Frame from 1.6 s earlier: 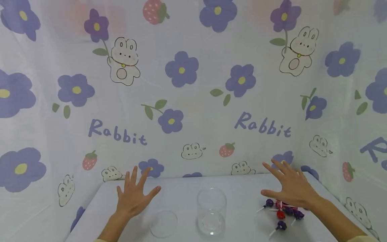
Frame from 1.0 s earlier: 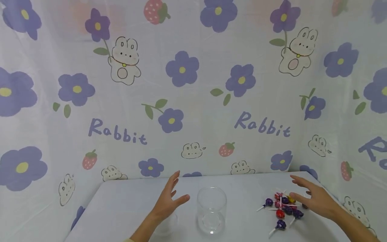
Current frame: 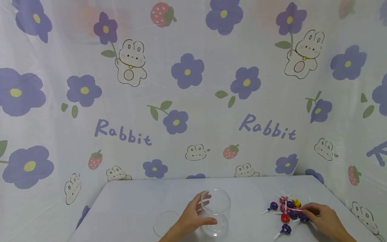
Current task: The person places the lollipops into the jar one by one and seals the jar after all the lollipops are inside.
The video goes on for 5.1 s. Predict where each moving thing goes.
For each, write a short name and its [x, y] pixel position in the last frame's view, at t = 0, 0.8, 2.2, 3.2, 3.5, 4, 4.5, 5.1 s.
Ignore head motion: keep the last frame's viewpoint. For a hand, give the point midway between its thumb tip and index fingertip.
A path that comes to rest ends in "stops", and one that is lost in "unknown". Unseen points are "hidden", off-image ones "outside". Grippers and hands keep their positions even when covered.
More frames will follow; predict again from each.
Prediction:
pink lollipop: [285, 209] [283, 197] [238, 185] [213, 199] [209, 205] [205, 213] hidden hidden
right hand: [294, 203] [293, 187] [250, 174] [224, 181] [217, 186] [209, 193] [208, 194] [219, 190]

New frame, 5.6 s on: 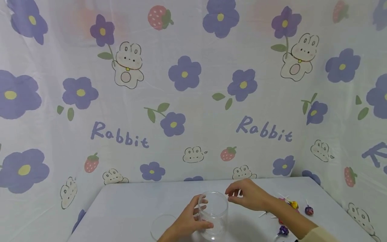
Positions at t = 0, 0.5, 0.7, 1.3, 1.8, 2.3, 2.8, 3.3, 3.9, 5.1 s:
purple lollipop: [284, 231] [284, 231] [284, 231] [284, 231] [284, 231] [278, 229] [274, 232] [260, 221] [248, 205] [210, 202]
right hand: [226, 191] [242, 195] [247, 199] [263, 215] [265, 225] [263, 224] [266, 209] [263, 202] [254, 187] [217, 185]

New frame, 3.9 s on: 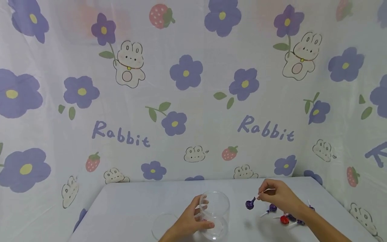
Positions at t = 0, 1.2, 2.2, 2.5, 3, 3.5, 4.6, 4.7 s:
purple lollipop: [250, 204] [211, 201] [206, 214] [208, 217] stops
right hand: [256, 187] [218, 184] [205, 192] [207, 190] [214, 188] [219, 187] [236, 188] [238, 189]

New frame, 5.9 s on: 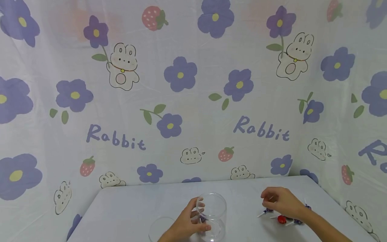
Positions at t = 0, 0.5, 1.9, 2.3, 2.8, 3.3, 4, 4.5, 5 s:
red lollipop: [282, 220] [282, 220] [281, 220] [279, 217] [270, 208] [263, 200] [247, 194] [231, 191] [214, 195]
right hand: [258, 194] [270, 192] [277, 200] [279, 200] [275, 195] [269, 190] [254, 184] [241, 180] [225, 181]

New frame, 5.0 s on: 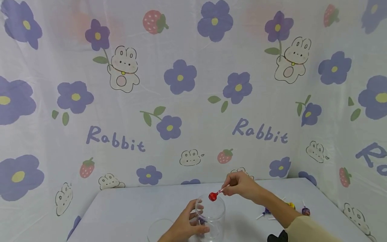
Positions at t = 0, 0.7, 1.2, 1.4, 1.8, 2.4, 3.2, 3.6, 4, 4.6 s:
red lollipop: [213, 196] [205, 206] [204, 214] [215, 226] stops
right hand: [223, 183] [214, 190] [210, 194] [209, 192] [211, 192] [219, 188] [238, 186] [249, 189] [264, 198] [277, 208]

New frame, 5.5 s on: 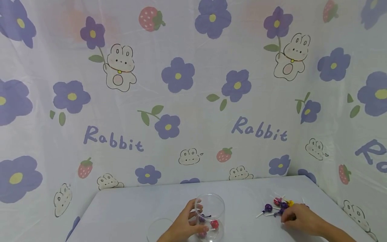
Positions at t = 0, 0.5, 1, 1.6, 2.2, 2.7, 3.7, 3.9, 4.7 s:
purple lollipop: [294, 221] [293, 221] [282, 215] [263, 209] [246, 200] [232, 192] [206, 202] [204, 205] [210, 225]
right hand: [276, 212] [277, 205] [280, 199] [268, 193] [254, 183] [242, 176] [215, 184] [213, 187] [209, 188]

